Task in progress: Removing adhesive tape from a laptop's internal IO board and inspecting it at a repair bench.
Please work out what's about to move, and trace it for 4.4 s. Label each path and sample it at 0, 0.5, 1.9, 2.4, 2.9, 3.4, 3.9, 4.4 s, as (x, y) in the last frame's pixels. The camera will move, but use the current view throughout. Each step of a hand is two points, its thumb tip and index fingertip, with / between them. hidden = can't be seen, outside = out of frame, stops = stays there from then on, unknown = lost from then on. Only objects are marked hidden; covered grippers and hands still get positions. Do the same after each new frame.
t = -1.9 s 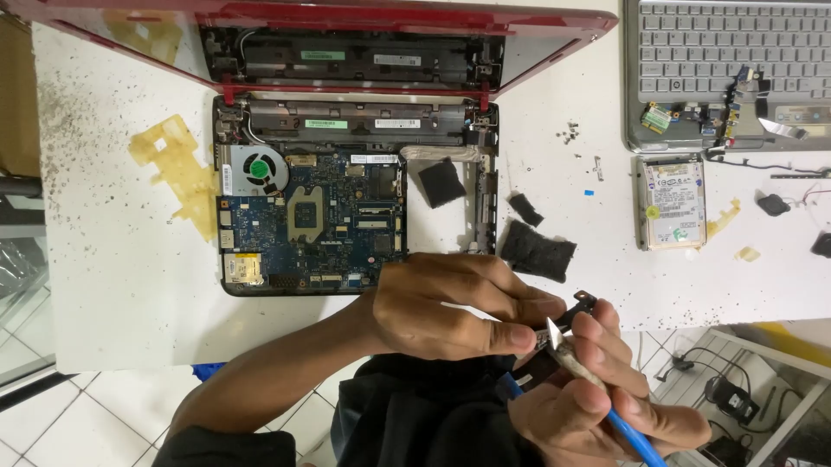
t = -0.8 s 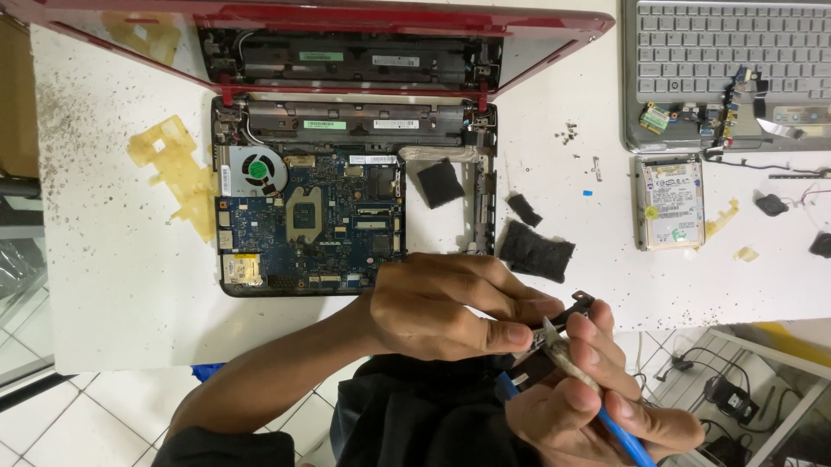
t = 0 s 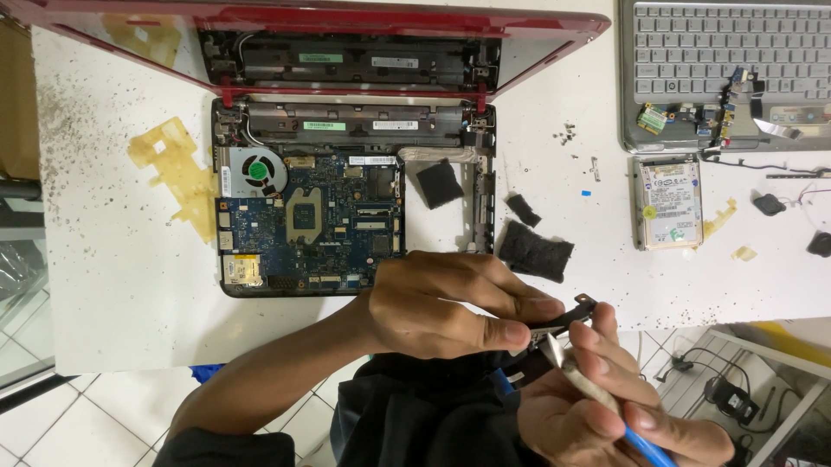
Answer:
blue-handled craft knife: (613, 415) (619, 424) (706, 393) (730, 348) (741, 387) (661, 409) (678, 402) (701, 398)
small IO board with ribbon cable: (548, 328) (550, 332) (551, 309) (544, 291) (545, 294) (546, 300) stops
left hand: (529, 345)/(520, 341) (530, 346)/(524, 337) (538, 326)/(533, 318) (537, 306)/(530, 294) (532, 310)/(523, 293) (523, 323)/(507, 285) (517, 322)/(508, 289) (523, 312)/(513, 288)
right hand: (574, 403)/(638, 397) (632, 461)/(598, 375) (675, 361)/(729, 364) (774, 363)/(695, 334) (720, 397)/(739, 360) (623, 404)/(645, 384) (641, 387)/(639, 370) (639, 374)/(661, 359)

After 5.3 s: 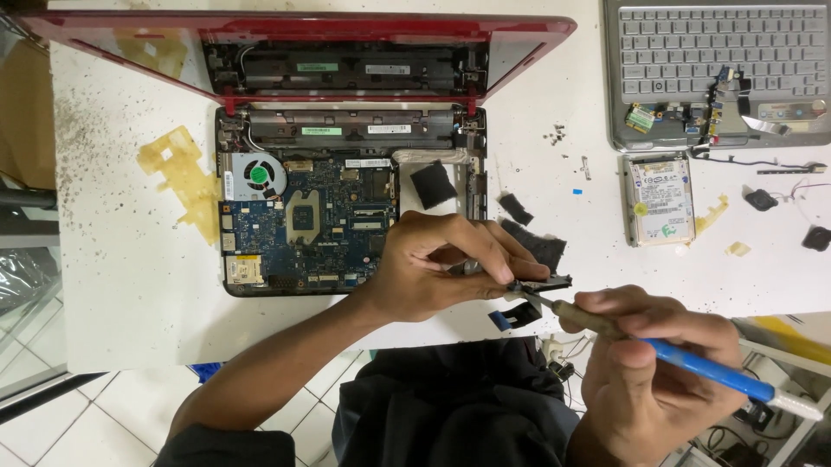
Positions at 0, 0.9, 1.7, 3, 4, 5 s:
blue-handled craft knife: (669, 352) (706, 322) (633, 298) (647, 338) (676, 274) (704, 333)
small IO board with ribbon cable: (530, 284) (528, 251) (529, 258) (540, 282) (529, 239) (536, 262)
left hand: (517, 298)/(506, 275) (523, 279)/(520, 231) (524, 300)/(514, 245) (524, 334)/(504, 288) (520, 260)/(520, 219) (522, 282)/(521, 274)
right hand: (630, 346)/(643, 326) (667, 286)/(645, 277) (582, 262)/(572, 271) (573, 279)/(597, 300) (645, 272)/(638, 261) (647, 306)/(692, 319)

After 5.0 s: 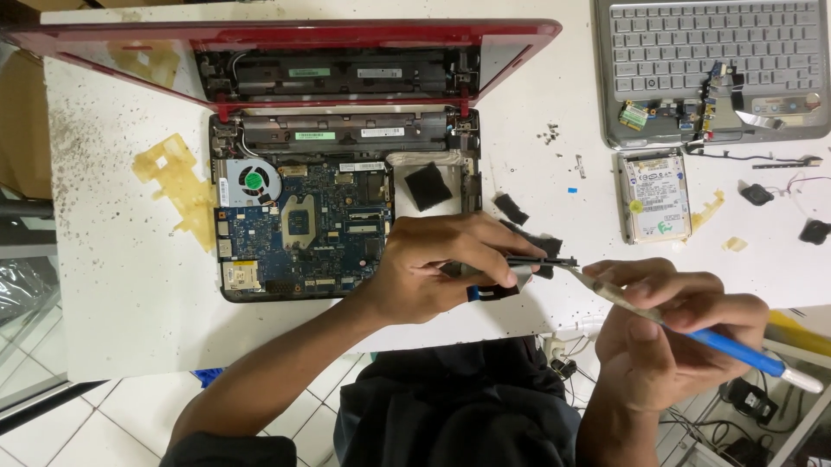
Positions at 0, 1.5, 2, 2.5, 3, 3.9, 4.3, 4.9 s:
blue-handled craft knife: (695, 332) (678, 359) (746, 358) (736, 345) (645, 393) (613, 423) (692, 341) (639, 248)
small IO board with ribbon cable: (526, 263) (531, 262) (544, 272) (499, 278) (458, 316) (456, 328) (443, 341) (525, 237)
left hand: (512, 284)/(511, 276) (519, 287)/(517, 288) (519, 275)/(520, 291) (495, 282)/(470, 259) (477, 316)/(443, 275) (477, 325)/(442, 290) (455, 347)/(490, 278) (515, 248)/(521, 205)
right hand: (639, 305)/(683, 318) (623, 315)/(633, 337) (683, 320)/(696, 340) (683, 324)/(721, 331) (618, 385)/(652, 368) (575, 384)/(611, 396) (711, 340)/(677, 322) (594, 263)/(614, 268)

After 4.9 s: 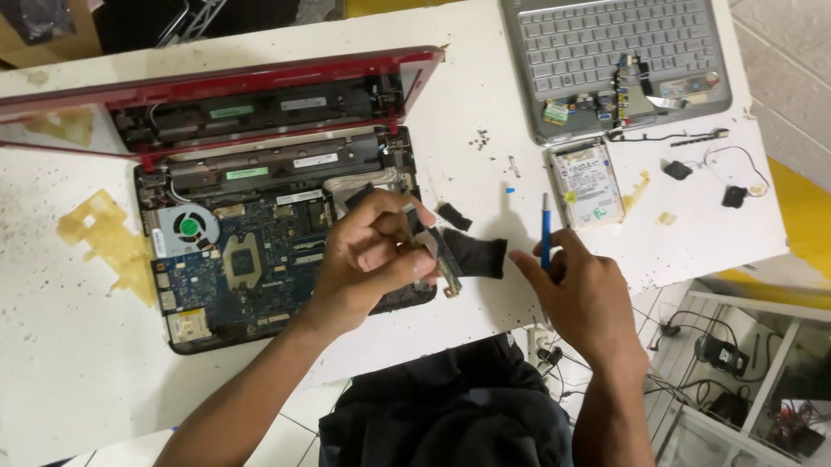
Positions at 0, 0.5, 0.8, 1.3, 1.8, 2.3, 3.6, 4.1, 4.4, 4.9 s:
blue-handled craft knife: (545, 240) (535, 226) (564, 208) (536, 192) (502, 215) stops
small IO board with ribbon cable: (435, 252) (415, 225) (407, 228) (403, 219) (412, 226) (416, 226) (412, 243) (411, 251) stops
large black adhesive tape patch: (475, 254) (475, 254) (475, 254) (475, 254) (453, 261) (477, 241) (442, 247) (440, 255) (443, 260) (473, 239)
left hand: (426, 264)/(426, 221) (409, 230)/(410, 192) (402, 235)/(401, 196) (402, 226)/(397, 186) (407, 235)/(400, 187) (419, 241)/(403, 232) (430, 268)/(400, 211) (427, 269)/(387, 215) (430, 277)/(406, 222) (431, 265)/(420, 203)
right hand: (520, 257)/(541, 258) (513, 244)/(530, 227) (542, 229)/(558, 201) (524, 204)/(539, 199) (461, 268)/(453, 257) (471, 231)/(469, 239) (436, 224)/(427, 229) (431, 229)/(420, 230) (437, 235)/(430, 234) (486, 214)/(491, 200)

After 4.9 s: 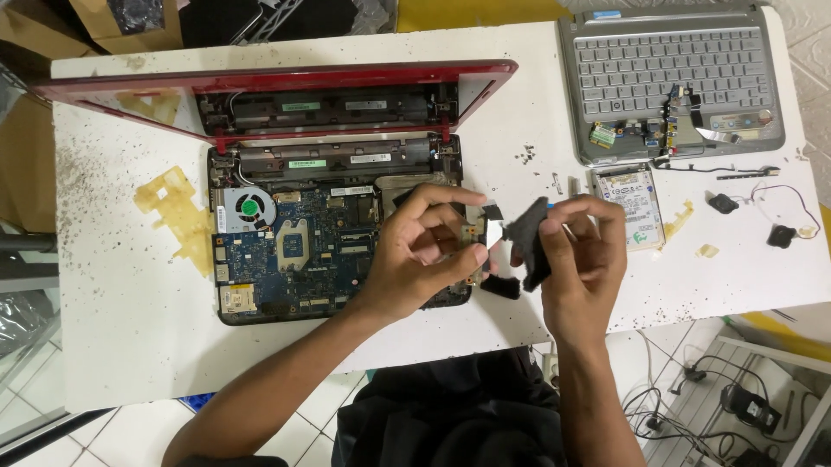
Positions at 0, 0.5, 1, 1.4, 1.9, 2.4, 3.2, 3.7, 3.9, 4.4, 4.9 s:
blue-handled craft knife: (574, 189) (574, 189) (574, 189) (574, 189) (574, 189) (574, 189) (576, 222) (662, 243) (625, 326) (569, 341) (568, 332)
small IO board with ribbon cable: (478, 244) (480, 249) (497, 269) (500, 283) (500, 284) (499, 283) (485, 264) (481, 262) (480, 257) stops
large black adhesive tape patch: (530, 243) (523, 226) (532, 257) (537, 267) (539, 272) (537, 269) (527, 245) stops
left hand: (492, 259)/(487, 201) (495, 256)/(486, 220) (495, 295)/(502, 254) (491, 305)/(500, 274) (498, 312)/(503, 272) (510, 305)/(517, 284) (497, 293)/(497, 261) (498, 284)/(498, 253) (492, 279)/(495, 245) (502, 283)/(501, 245) (504, 275)/(501, 240)
right hand: (546, 220)/(553, 208) (532, 217)/(511, 204) (533, 247)/(523, 254) (538, 271)/(532, 271) (529, 280)/(530, 276) (541, 274)/(532, 271) (563, 244)/(590, 246) (653, 257)/(633, 254) (609, 311)/(632, 303) (540, 308)/(548, 310) (546, 294)/(562, 288)

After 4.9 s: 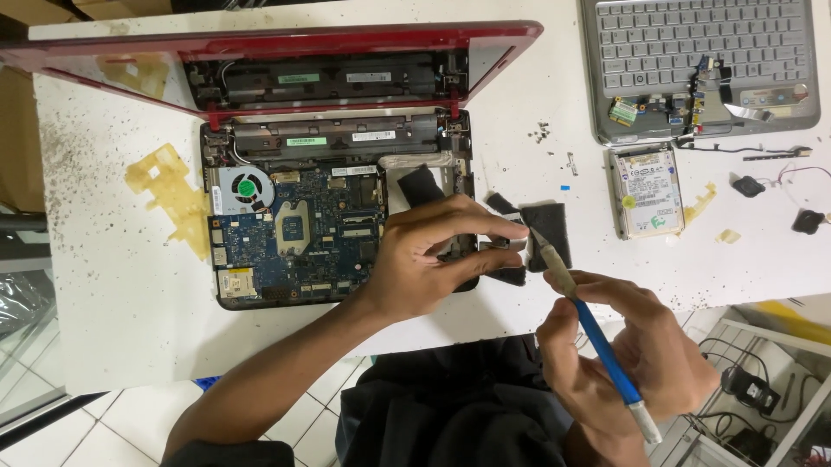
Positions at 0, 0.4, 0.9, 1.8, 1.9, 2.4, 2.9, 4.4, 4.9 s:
blue-handled craft knife: (592, 332) (589, 331) (585, 328) (584, 318) (579, 317) (577, 318) (594, 306) (576, 205) (573, 201)
small IO board with ribbon cable: (496, 243) (493, 236) (490, 234) (488, 229) (490, 230) (486, 230) (488, 230) (492, 204) (487, 203)
large black adhesive tape patch: (548, 233) (548, 233) (548, 233) (548, 233) (548, 233) (548, 233) (548, 233) (548, 233) (600, 237)
left hand: (518, 265)/(517, 228) (517, 261)/(518, 226) (514, 256)/(514, 218) (511, 250)/(511, 215) (513, 249)/(514, 214) (507, 251)/(511, 213) (509, 250)/(513, 217) (499, 225)/(499, 192) (501, 217)/(502, 188)
right hand: (565, 288)/(582, 280) (566, 284)/(574, 282) (559, 277)/(569, 279) (558, 271)/(569, 274) (552, 264)/(562, 267) (546, 265)/(557, 272) (566, 267)/(572, 265) (555, 237)/(586, 230) (597, 246)/(613, 239)

